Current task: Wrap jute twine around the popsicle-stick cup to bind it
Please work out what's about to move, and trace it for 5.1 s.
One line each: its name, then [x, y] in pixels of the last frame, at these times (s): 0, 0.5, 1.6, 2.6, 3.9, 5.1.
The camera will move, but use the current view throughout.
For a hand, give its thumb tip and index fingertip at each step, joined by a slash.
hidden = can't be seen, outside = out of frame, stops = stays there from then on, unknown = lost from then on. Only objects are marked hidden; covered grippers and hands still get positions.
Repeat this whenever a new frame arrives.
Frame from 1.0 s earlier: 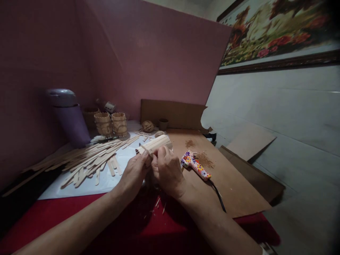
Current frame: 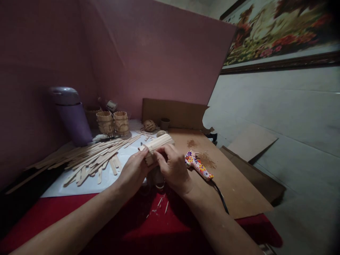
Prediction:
popsicle-stick cup with twine band: [159, 147] [158, 149] [158, 150] [150, 147] [154, 139] [156, 142]
left hand: [151, 148]/[157, 150] [152, 148]/[160, 147] [149, 149]/[158, 146] [141, 145]/[147, 139] [151, 147]/[159, 150] [147, 146]/[155, 145]
right hand: [158, 152]/[155, 154] [160, 149]/[161, 153] [158, 153]/[159, 155] [163, 156]/[154, 138] [158, 150]/[156, 149] [159, 151]/[155, 151]

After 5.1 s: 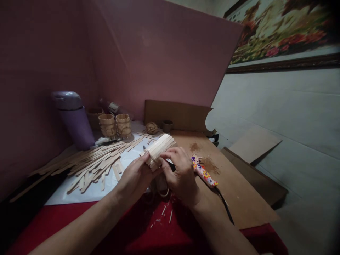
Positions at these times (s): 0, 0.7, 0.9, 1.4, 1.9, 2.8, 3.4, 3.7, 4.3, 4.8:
left hand: [151, 153]/[160, 152] [153, 154]/[161, 149] [152, 154]/[160, 148] [152, 154]/[161, 155] [154, 155]/[162, 157] [152, 154]/[156, 160] [155, 155]/[153, 171] [151, 154]/[159, 152] [157, 156]/[152, 171] [155, 155]/[153, 170]
right hand: [163, 159]/[159, 159] [176, 152]/[171, 154] [174, 152]/[169, 151] [160, 161]/[158, 162] [162, 160]/[159, 161] [160, 160]/[158, 163] [162, 161]/[159, 164] [165, 158]/[161, 159] [161, 162]/[158, 164] [162, 162]/[159, 165]

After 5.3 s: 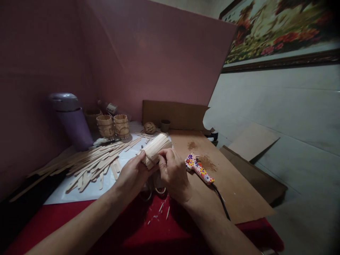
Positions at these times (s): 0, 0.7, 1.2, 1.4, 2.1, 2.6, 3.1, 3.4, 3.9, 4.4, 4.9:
left hand: [147, 151]/[157, 148] [147, 148]/[154, 148] [150, 153]/[152, 161] [154, 154]/[149, 168] [151, 153]/[157, 152] [148, 153]/[157, 149] [152, 155]/[150, 165] [153, 155]/[153, 163] [150, 153]/[155, 155] [152, 154]/[153, 165] [149, 152]/[157, 150]
right hand: [162, 155]/[159, 156] [160, 161]/[157, 162] [157, 158]/[154, 160] [158, 158]/[155, 160] [165, 154]/[162, 156] [162, 154]/[160, 157] [157, 160]/[156, 163] [159, 158]/[157, 161] [158, 158]/[156, 159] [159, 158]/[157, 161] [160, 162]/[154, 166]

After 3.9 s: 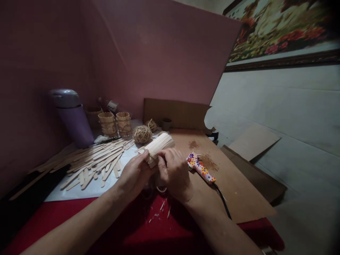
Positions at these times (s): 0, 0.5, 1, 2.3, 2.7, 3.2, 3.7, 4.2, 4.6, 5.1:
left hand: [151, 152]/[157, 153] [154, 152]/[155, 163] [150, 151]/[159, 148] [156, 161]/[158, 147] [156, 160]/[158, 147] [155, 161]/[158, 147] [152, 153]/[157, 155] [157, 156]/[153, 164] [157, 157]/[155, 165] [155, 155]/[154, 161]
right hand: [159, 156]/[157, 158] [160, 156]/[159, 159] [162, 160]/[156, 165] [173, 144]/[174, 141] [174, 145]/[174, 143] [173, 145]/[174, 143] [159, 156]/[159, 158] stops

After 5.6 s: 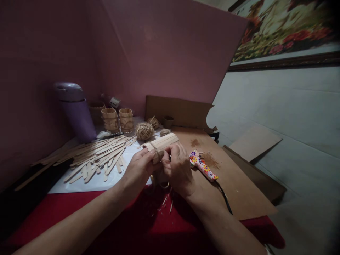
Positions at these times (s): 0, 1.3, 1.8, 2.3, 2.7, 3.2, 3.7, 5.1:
left hand: [160, 151]/[162, 155] [154, 147]/[153, 144] [151, 149]/[151, 146] [150, 148]/[150, 146] [151, 147]/[150, 144] [150, 147]/[150, 143] [149, 149]/[150, 145] [149, 149]/[150, 146]
right hand: [167, 151]/[164, 154] [169, 140]/[173, 141] [167, 143]/[170, 145] stops

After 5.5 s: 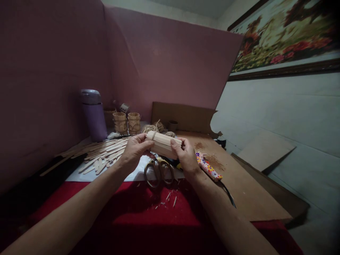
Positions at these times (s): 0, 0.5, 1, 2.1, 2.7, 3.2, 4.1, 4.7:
left hand: [157, 143]/[157, 139] [155, 143]/[156, 138] [137, 132]/[142, 133] [152, 134]/[146, 127] [153, 137]/[146, 131] [152, 140]/[148, 129] [149, 136]/[148, 126] [149, 134]/[148, 130]
right hand: [172, 139]/[174, 140] [169, 141]/[175, 137] [174, 137]/[175, 140] [163, 145]/[171, 139] [162, 153]/[171, 134] [161, 154]/[171, 136] [157, 150]/[162, 143] [155, 155]/[163, 143]

